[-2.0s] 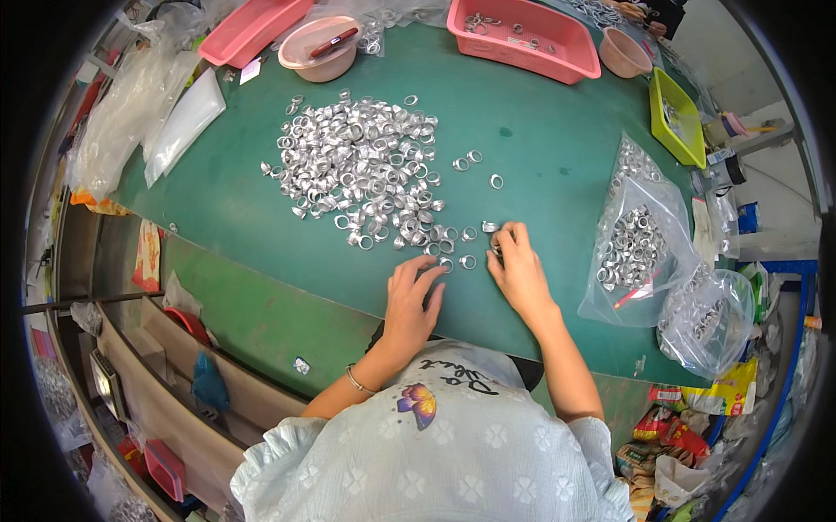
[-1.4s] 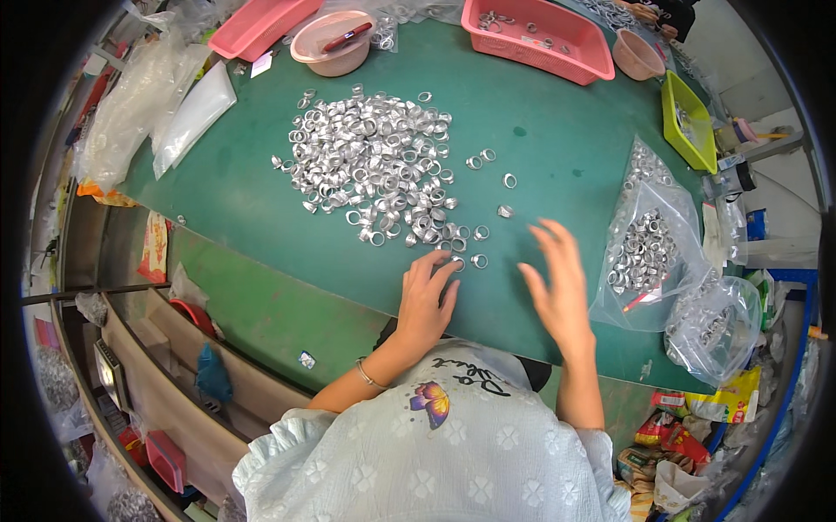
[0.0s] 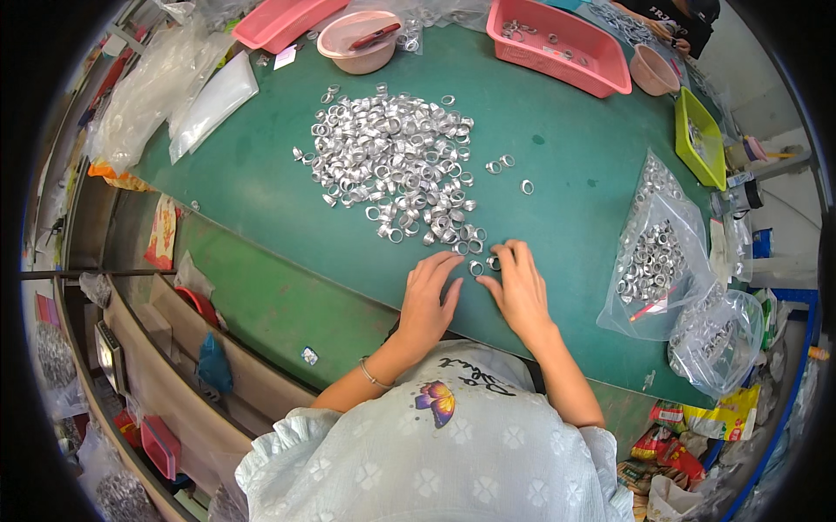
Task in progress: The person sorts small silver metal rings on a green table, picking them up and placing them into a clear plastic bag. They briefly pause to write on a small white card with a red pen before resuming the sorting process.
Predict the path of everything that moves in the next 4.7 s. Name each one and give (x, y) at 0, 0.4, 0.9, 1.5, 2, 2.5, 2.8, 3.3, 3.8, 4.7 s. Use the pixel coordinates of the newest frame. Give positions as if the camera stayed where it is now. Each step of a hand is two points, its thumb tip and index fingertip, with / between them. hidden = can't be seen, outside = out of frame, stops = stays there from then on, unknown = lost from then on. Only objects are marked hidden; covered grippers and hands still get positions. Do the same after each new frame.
silver metal ring: hidden hidden (490, 256) (487, 238) hidden hidden hidden hidden hidden hidden
silver metal ring: (461, 248) (461, 248) (461, 248) (461, 248) (461, 248) (483, 258) (591, 266) hidden hidden hidden
left hand: (460, 283)/(460, 259) (456, 283)/(455, 260) (455, 281)/(456, 257) (455, 284)/(456, 260) (454, 283)/(454, 259) (446, 285)/(446, 264) (450, 284)/(449, 262) (451, 285)/(452, 262) (452, 285)/(453, 262) (426, 258)/(427, 227)
right hand: (487, 275)/(497, 252) (471, 269)/(474, 253) (632, 271)/(649, 254) (482, 243)/(486, 229) (582, 279)/(599, 256) (476, 263)/(483, 251) (583, 267)/(592, 260) (465, 241)/(482, 195) (473, 250)/(477, 233) (448, 249)/(440, 218)

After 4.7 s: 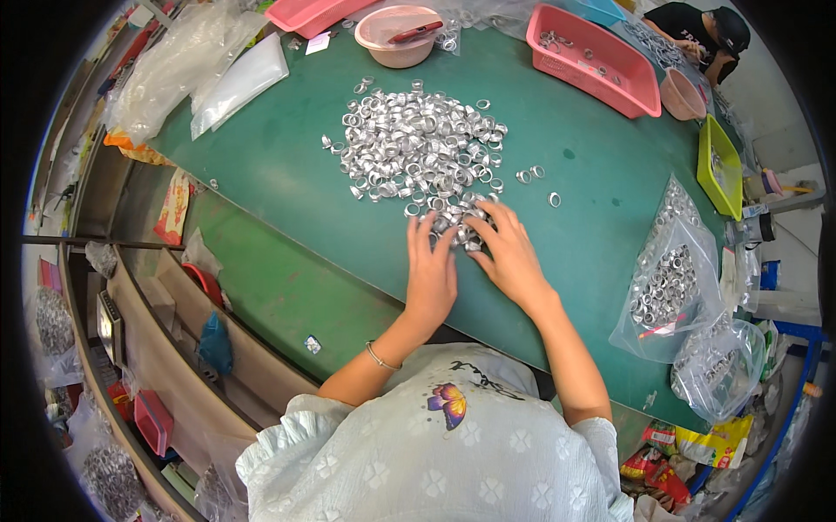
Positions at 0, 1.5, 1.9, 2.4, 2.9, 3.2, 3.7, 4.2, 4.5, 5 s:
silver metal ring: hidden (549, 268) (529, 285) (526, 285) hidden hidden hidden hidden hidden hidden
silver metal ring: hidden (515, 256) (515, 256) (515, 256) (515, 256) (515, 256) (515, 256) (514, 261) (530, 273) hidden
left hand: (449, 259)/(455, 228) (490, 291)/(498, 263) (487, 289)/(494, 258) (481, 289)/(489, 262) (480, 290)/(489, 264) (474, 291)/(482, 264) (478, 288)/(487, 264) (471, 290)/(477, 264) stops
right hand: (473, 252)/(468, 221) (551, 284)/(559, 262) (527, 289)/(532, 279) (522, 290)/(530, 281) (554, 305)/(574, 278) (498, 298)/(506, 280) (635, 303)/(649, 293) (508, 275)/(514, 264) (535, 284)/(542, 273) (534, 308)/(551, 281)

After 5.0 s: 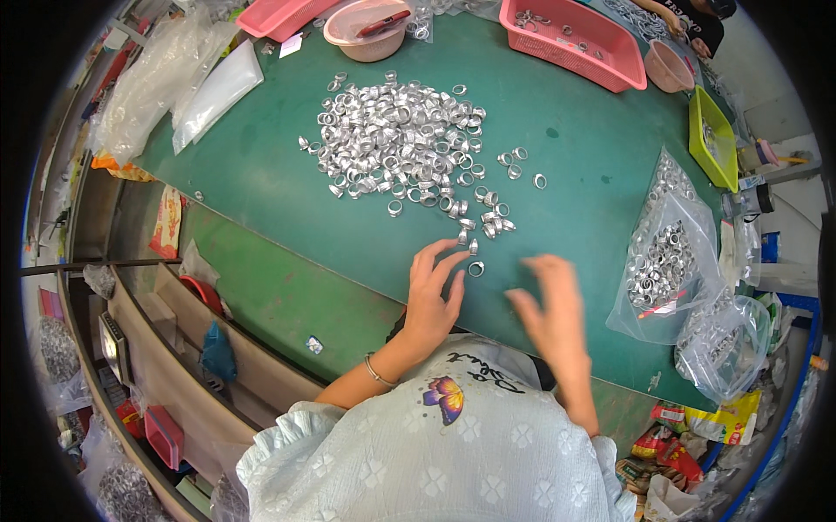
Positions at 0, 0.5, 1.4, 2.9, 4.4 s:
left hand: (459, 276)/(465, 253) (451, 279)/(455, 257) (455, 276)/(459, 255) (464, 275)/(469, 249) (456, 261)/(452, 223)
right hand: (525, 295)/(541, 267) (472, 259)/(476, 239) (562, 282)/(569, 276) (567, 259)/(557, 246) (652, 270)/(668, 255)

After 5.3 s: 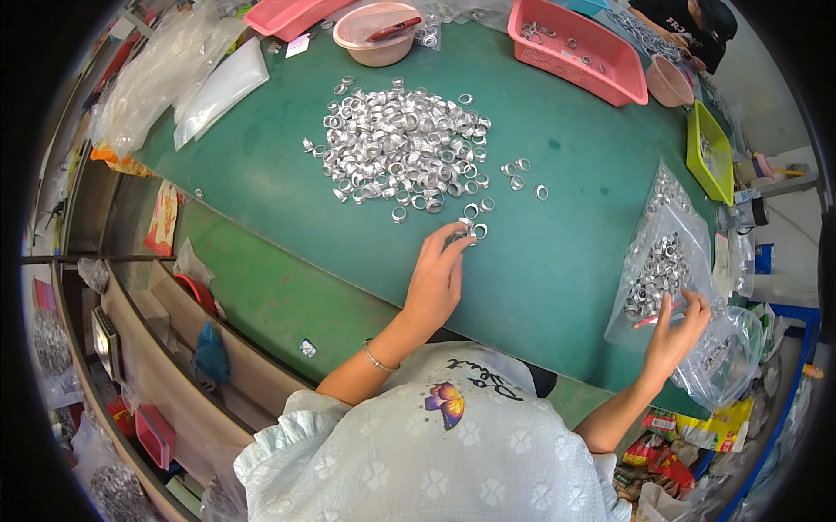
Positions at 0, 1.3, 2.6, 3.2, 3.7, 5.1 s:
silver metal ring: hidden (489, 256) (497, 258) (663, 315) hidden hidden
left hand: (458, 259)/(471, 238) (465, 271)/(472, 244) (468, 284)/(470, 250) (469, 289)/(472, 250) (462, 290)/(463, 247) (465, 279)/(471, 251)
right hand: (667, 294)/(679, 289) (572, 282)/(581, 275) (499, 262)/(497, 249) (661, 311)/(664, 301) (488, 244)/(481, 221) (511, 242)/(520, 226)

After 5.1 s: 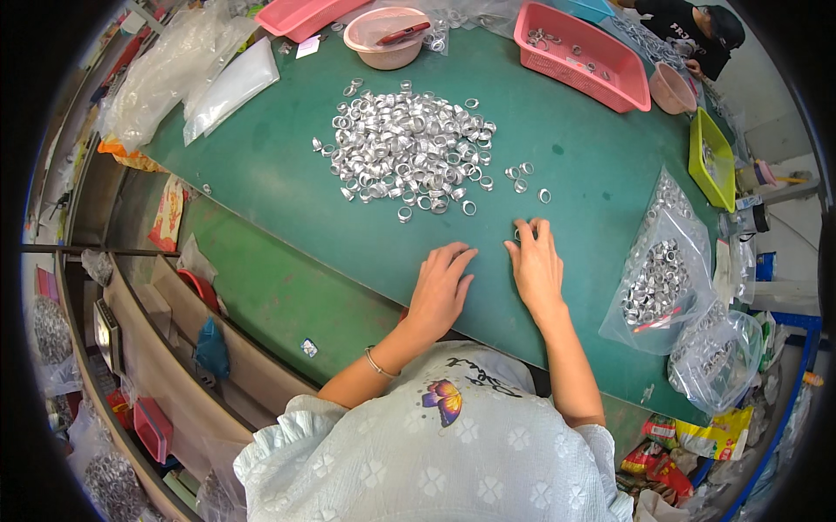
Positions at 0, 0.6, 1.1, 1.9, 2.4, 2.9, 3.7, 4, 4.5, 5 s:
silver metal ring: (545, 196) (545, 196) (535, 186) (646, 274) hidden hidden hidden hidden hidden hidden
silver metal ring: hidden hidden hidden hidden hidden hidden (553, 252) (547, 260) (538, 262) hidden
left hand: (468, 279)/(474, 252) (468, 275)/(474, 248) (463, 271)/(468, 248) (463, 260)/(468, 240) (443, 230)/(421, 190) (484, 272)/(493, 235) (481, 284)/(495, 262) (480, 284)/(492, 260) (473, 281)/(480, 254) (476, 283)/(483, 258)
right hand: (514, 244)/(524, 228) (650, 280)/(670, 266) (525, 191)/(532, 187) (625, 270)/(633, 259) (439, 198)/(443, 158) (496, 264)/(500, 246) (550, 263)/(551, 245) (548, 270)/(550, 254) (538, 265)/(539, 257) (640, 311)/(650, 292)

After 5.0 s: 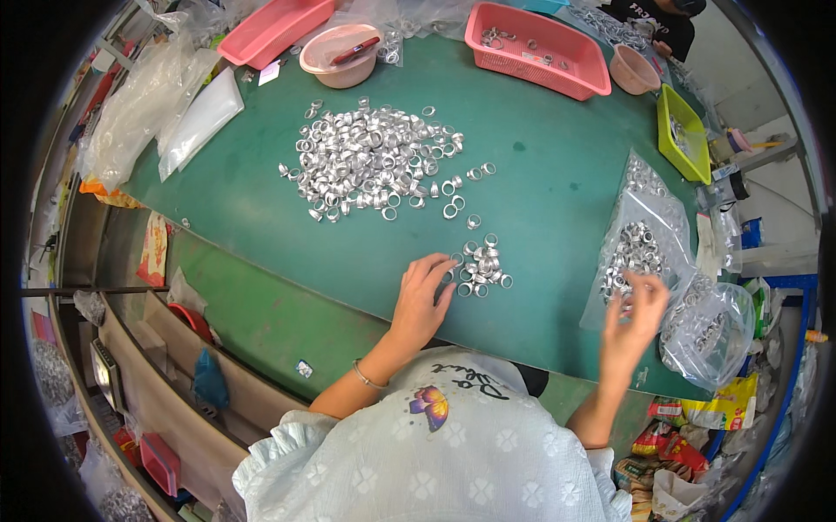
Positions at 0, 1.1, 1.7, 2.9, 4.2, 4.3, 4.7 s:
left hand: (450, 288)/(454, 262) (458, 290)/(463, 265) (464, 292)/(472, 268) (460, 296)/(466, 270) (424, 248)/(423, 224) (405, 205)/(403, 181) (387, 120)/(378, 118)
right hand: (619, 297)/(627, 276) (552, 295)/(553, 282) (567, 269)/(570, 253) (500, 257)/(499, 243) (561, 293)/(573, 275) (503, 294)/(514, 259) (472, 289)/(480, 255)

